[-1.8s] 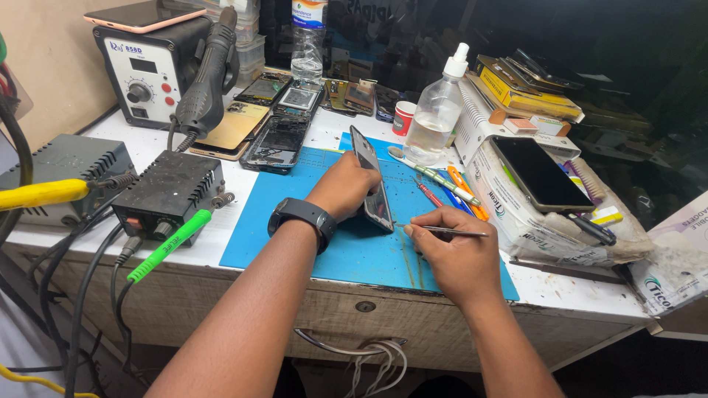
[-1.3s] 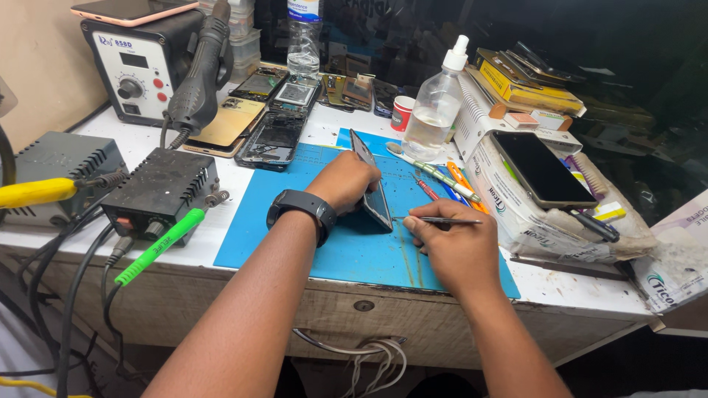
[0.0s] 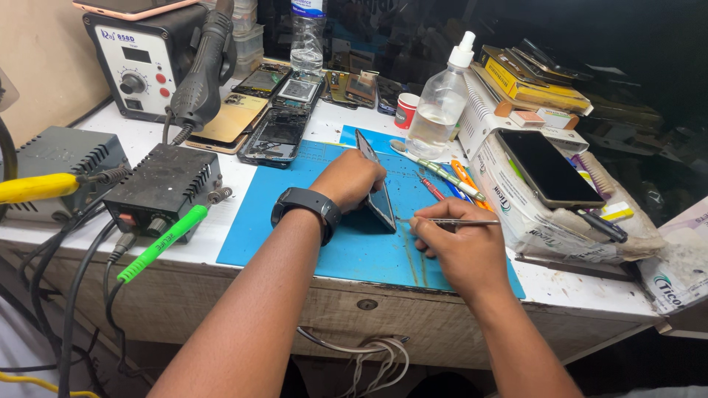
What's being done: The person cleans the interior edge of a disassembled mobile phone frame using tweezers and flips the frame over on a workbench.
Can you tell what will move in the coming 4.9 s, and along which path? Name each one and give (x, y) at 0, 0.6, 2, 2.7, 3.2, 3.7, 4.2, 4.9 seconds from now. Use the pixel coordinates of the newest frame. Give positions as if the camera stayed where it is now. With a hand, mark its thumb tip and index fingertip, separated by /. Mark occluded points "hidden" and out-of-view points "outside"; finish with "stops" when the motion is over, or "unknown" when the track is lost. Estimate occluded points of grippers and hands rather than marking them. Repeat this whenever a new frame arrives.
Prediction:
metal tweezers: (449, 221) (449, 220) (457, 218) (455, 220) (453, 219) (453, 211) (457, 206) (458, 217)

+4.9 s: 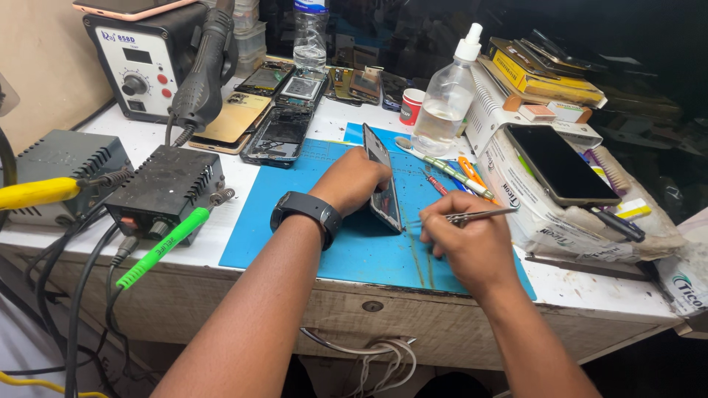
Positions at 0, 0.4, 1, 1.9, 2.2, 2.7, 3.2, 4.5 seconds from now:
metal tweezers: (462, 217) (459, 221) (448, 217) (447, 202) (460, 206) (458, 207) (450, 205) (449, 207)
left hand: (387, 175)/(380, 187) (385, 176)/(381, 189) (385, 177)/(383, 188) (385, 177)/(382, 190) (386, 178)/(382, 188) (385, 178)/(373, 164) (386, 179)/(375, 167) (386, 182)/(385, 178)
right hand: (427, 215)/(423, 219) (424, 220)/(423, 227) (412, 214)/(411, 216) (415, 207)/(412, 210) (425, 207)/(424, 210) (422, 211)/(419, 213) (412, 207)/(414, 209) (415, 213)/(413, 210)

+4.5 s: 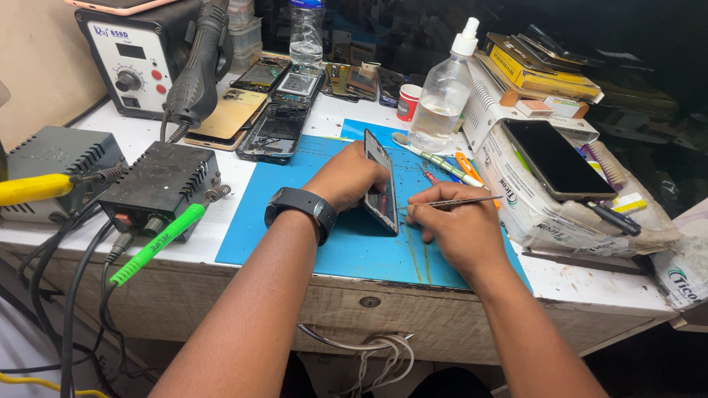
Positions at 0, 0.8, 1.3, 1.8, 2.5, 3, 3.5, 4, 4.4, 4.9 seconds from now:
metal tweezers: (448, 202) (454, 212) (442, 179) (455, 207) (454, 191) (439, 156) (451, 183) (446, 173) (464, 176) (466, 203)
right hand: (414, 209)/(411, 206) (416, 219)/(412, 219) (407, 193)/(404, 192) (419, 222)/(414, 222) (415, 208)/(410, 211) (406, 177)/(407, 178) (416, 205)/(415, 208) (410, 194)/(409, 197) (423, 184)/(419, 177) (431, 190)/(428, 191)

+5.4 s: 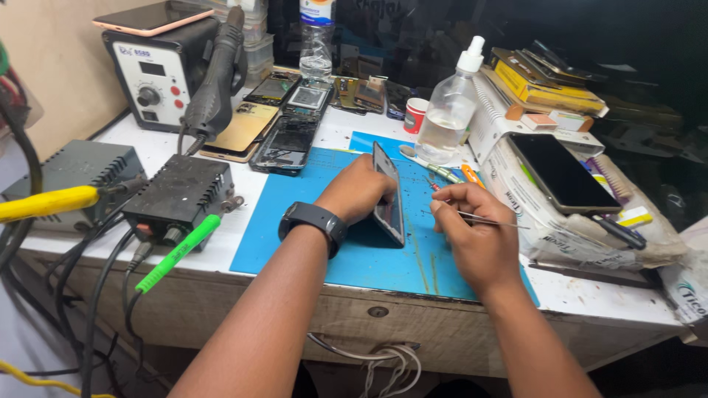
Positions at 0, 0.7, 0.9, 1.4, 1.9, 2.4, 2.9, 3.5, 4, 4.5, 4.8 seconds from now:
metal tweezers: (476, 218) (494, 214) (501, 213) (503, 210) (507, 210) (495, 211) (507, 196) (520, 190) (525, 188) (494, 202) (478, 209)
right hand: (435, 206)/(435, 202) (469, 204)/(436, 193) (485, 190)/(443, 184) (517, 175)/(455, 192) (535, 177)/(454, 181) (461, 200)/(471, 184) (471, 186)/(471, 181) (483, 184)/(467, 184) (494, 180)/(470, 182) (443, 203)/(442, 205) (430, 216)/(435, 218)

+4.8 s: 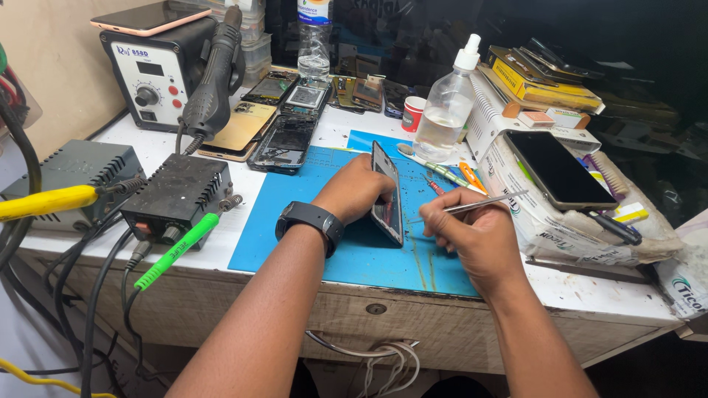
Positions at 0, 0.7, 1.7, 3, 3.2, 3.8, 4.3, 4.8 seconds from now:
metal tweezers: (471, 206) (460, 212) (451, 204) (458, 216) (462, 220) (449, 217) (458, 217) (447, 213)
left hand: (389, 188)/(382, 185) (389, 189)/(381, 185) (388, 189)/(385, 192) (390, 181)/(382, 173) (389, 182)/(371, 148) (387, 182)/(368, 146) (388, 181)/(384, 163) (387, 183)/(370, 151)
right hand: (424, 213)/(429, 215) (423, 225)/(423, 227) (416, 210)/(415, 207) (421, 220)/(419, 221) (425, 231)/(422, 232) (416, 222)/(415, 224) (421, 223)/(418, 225) (412, 214)/(413, 217)

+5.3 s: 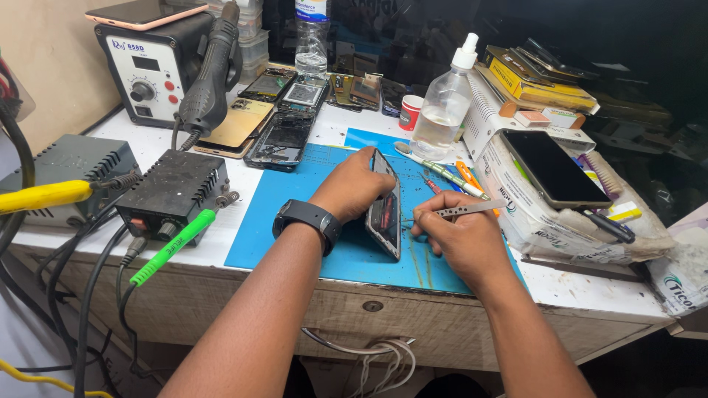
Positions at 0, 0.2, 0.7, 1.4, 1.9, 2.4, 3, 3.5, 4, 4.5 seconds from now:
metal tweezers: (455, 211) (449, 210) (454, 210) (446, 206) (451, 207) (448, 201) (453, 193) (453, 196) (450, 193) (443, 190)
right hand: (417, 214)/(417, 216) (412, 210)/(415, 214) (418, 212)/(417, 215) (408, 207)/(407, 209) (422, 207)/(421, 208) (412, 204)/(413, 206) (418, 194)/(417, 197) (416, 199)/(416, 202) (416, 194)/(415, 196) (408, 192)/(409, 195)

